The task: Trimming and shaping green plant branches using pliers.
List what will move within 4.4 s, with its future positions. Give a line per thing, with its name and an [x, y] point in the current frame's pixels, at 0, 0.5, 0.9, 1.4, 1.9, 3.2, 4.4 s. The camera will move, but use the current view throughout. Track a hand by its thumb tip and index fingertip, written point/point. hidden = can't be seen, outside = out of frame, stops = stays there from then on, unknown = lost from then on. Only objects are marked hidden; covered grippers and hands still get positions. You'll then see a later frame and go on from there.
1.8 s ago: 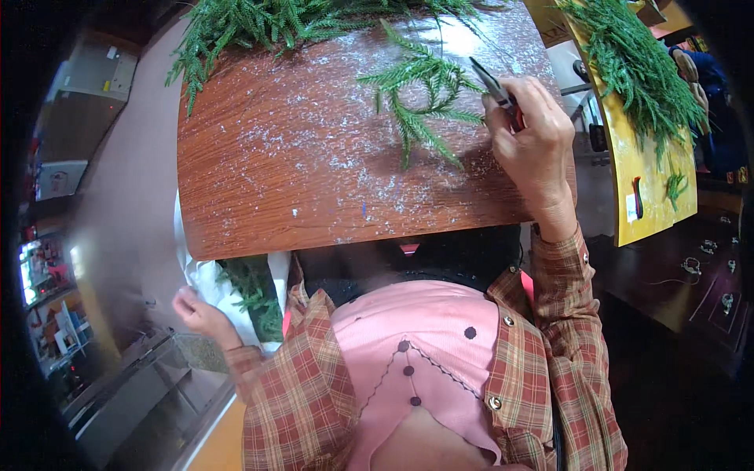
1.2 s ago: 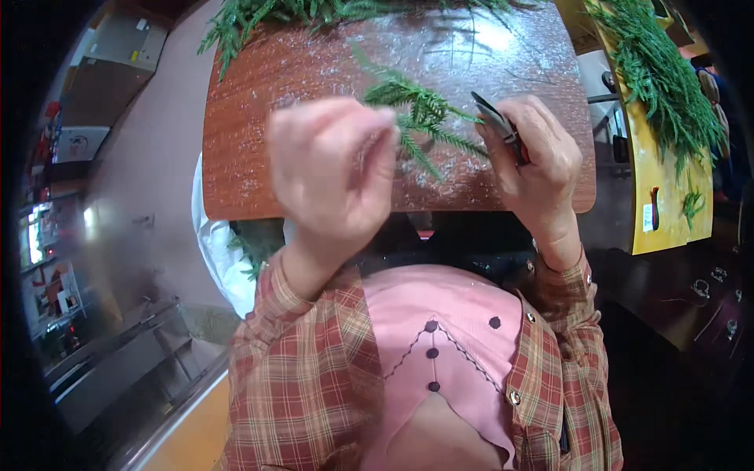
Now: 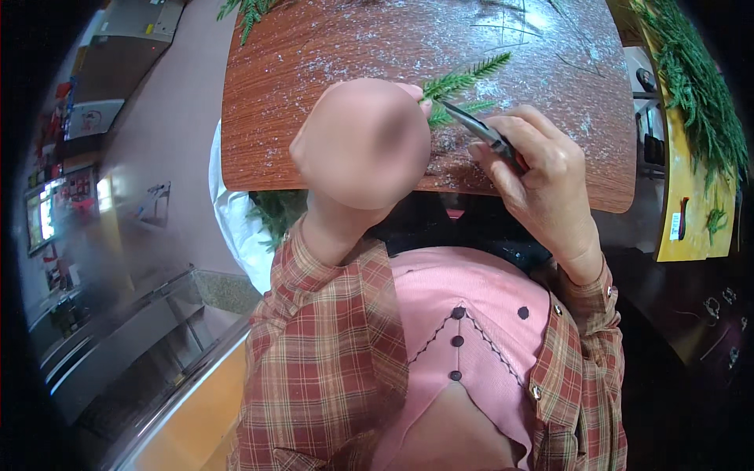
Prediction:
red and black handled pliers: [492, 138] [478, 139] [481, 144] [490, 150] [490, 142] [477, 102] hidden
small looped green sprig: [445, 97] [447, 112] [449, 118] [460, 117] [454, 113] [445, 78] [437, 93]
left hand: [421, 103]/[413, 92] [445, 139]/[445, 132] [462, 154]/[462, 150] [466, 154]/[463, 149] [479, 153]/[481, 150] [470, 115]/[454, 110] [410, 76]/[411, 58]
right hand: [483, 151]/[488, 128] [472, 152]/[482, 139] [476, 154]/[478, 127] [487, 163]/[493, 122] [485, 155]/[499, 137] [471, 114]/[486, 100] [517, 95]/[527, 62]

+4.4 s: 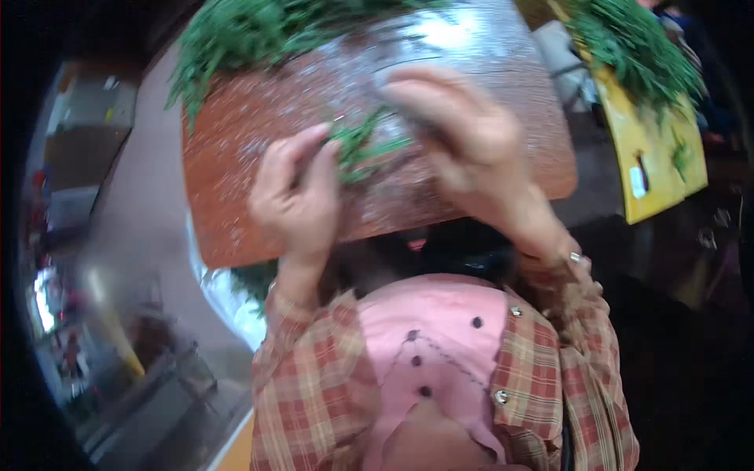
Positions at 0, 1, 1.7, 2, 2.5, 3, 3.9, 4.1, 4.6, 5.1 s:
red and black handled pliers: hidden [387, 169] [450, 181] [660, 119] [567, 111] [390, 133] [350, 148] [360, 185] [456, 167] [503, 143]
small looped green sprig: [357, 147] [389, 199] [416, 217] [291, 236] [273, 201] [317, 189] [327, 202] [345, 231] [242, 285] hidden
left hand: [323, 144]/[318, 129] [363, 180]/[362, 168] [388, 202]/[387, 196] [239, 221]/[244, 216] [215, 203]/[197, 187] [288, 173]/[271, 149] [306, 224]/[286, 174] [322, 264]/[297, 215] [229, 294]/[224, 282] [290, 309]/[292, 299]
right hand: [413, 131]/[406, 101] [424, 171]/[420, 145] [466, 195]/[458, 175] [640, 104]/[633, 109] [616, 114]/[617, 104] [367, 181]/[364, 130] [362, 169]/[351, 153] [365, 189]/[356, 177] [448, 172]/[453, 157] [492, 153]/[497, 149]

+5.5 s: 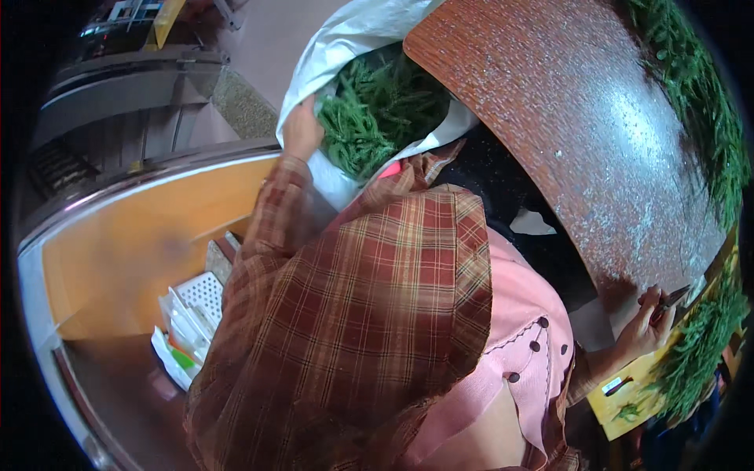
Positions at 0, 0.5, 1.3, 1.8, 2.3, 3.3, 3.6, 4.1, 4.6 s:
red and black handled pliers: [666, 301] [660, 305] [663, 283] stops
left hand: [312, 118]/[315, 98] [368, 89]/[358, 76] [342, 106]/[331, 85] [438, 6]/outside [685, 165]/[701, 170] [673, 163]/[691, 168] [677, 162]/[692, 167] [684, 167]/[694, 171] [685, 170]/[695, 176]
right hand: [656, 291]/[656, 290] [656, 294]/[661, 295] [658, 289]/[671, 294] [666, 297]/[681, 301] [733, 290]/[738, 290] unknown

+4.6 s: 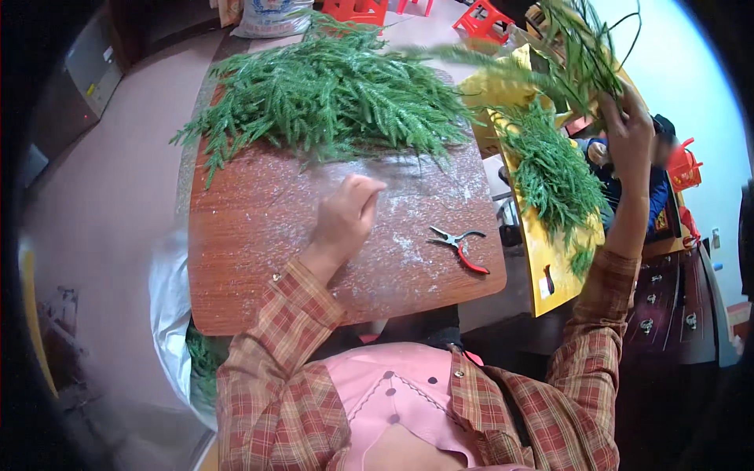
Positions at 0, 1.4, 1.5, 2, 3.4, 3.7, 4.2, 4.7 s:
bunch of green branches: [560, 68] [372, 139] stops
bare green wire stem: [619, 29] [374, 90] [369, 106] [348, 170] [192, 315] [220, 311] [233, 309] [235, 306]
left hand: [375, 192]/[380, 187] [383, 184]/[384, 176] [351, 161]/[360, 157] [352, 161]/[361, 165] [189, 326]/[201, 333] [210, 317]/[233, 318] [228, 317]/[245, 310] [234, 314]/[243, 296]
right hand: [598, 96]/[606, 79] [419, 89]/[414, 79] [395, 143]/[392, 135] [401, 160]/[393, 142] [378, 153]/[378, 138] [372, 160]/[367, 141] [371, 163]/[363, 152] [386, 156]/[382, 149]

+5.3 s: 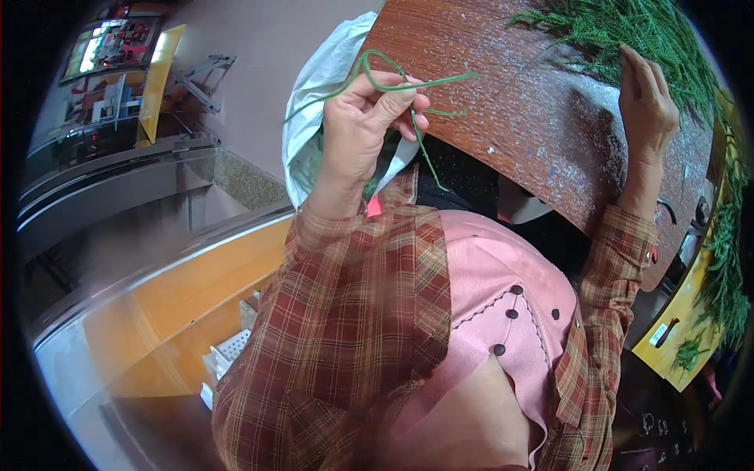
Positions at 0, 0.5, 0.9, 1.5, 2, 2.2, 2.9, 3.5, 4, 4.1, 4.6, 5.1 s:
bare green wire stem: [403, 82] [395, 79] [417, 77] [483, 53] [481, 52] [478, 46] [623, 46] [737, 309] hidden hidden hidden hidden
left hand: [406, 85]/[413, 82] [392, 81]/[398, 83] [405, 62]/[419, 69] [477, 39]/[492, 43] [475, 41]/[487, 41] [474, 42]/[487, 41] [528, 86]/[528, 68] [486, 78]/[486, 69] stops
right hand: [623, 57]/[621, 47] [619, 58]/[619, 48] [608, 58]/[608, 47] [513, 98]/[505, 97] [516, 103]/[515, 97] [517, 103]/[516, 101] [619, 63]/[610, 52] unknown

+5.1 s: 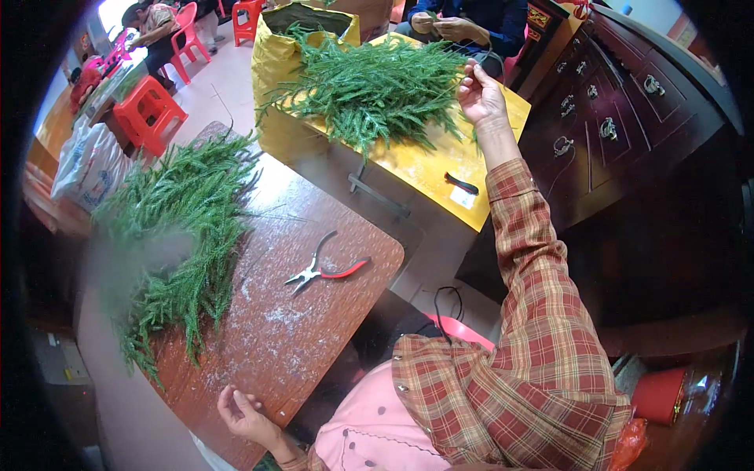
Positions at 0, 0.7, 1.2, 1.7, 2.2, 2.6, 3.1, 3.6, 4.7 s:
bare green wire stem: [474, 65] [467, 60] [432, 61] [418, 52] [430, 43] hidden hidden hidden hidden
single long green branch: hidden hidden hidden hidden hidden hidden [192, 309] [203, 298] [237, 381]
left hand: [234, 392]/[229, 387] [234, 391]/[229, 387] [236, 392]/[231, 388] [237, 392]/[232, 387] [239, 388]/[235, 382] [244, 379]/[238, 374] [243, 383]/[238, 378] [245, 383]/[241, 379] [215, 404]/[222, 392]
right hand: [476, 65]/[470, 61] [469, 63]/[463, 59] [438, 61]/[424, 55] [423, 54]/[415, 51] [440, 42]/[430, 41] [370, 93]/[364, 89] [202, 318]/[196, 320] [221, 258]/[220, 256] [303, 322]/[291, 330]

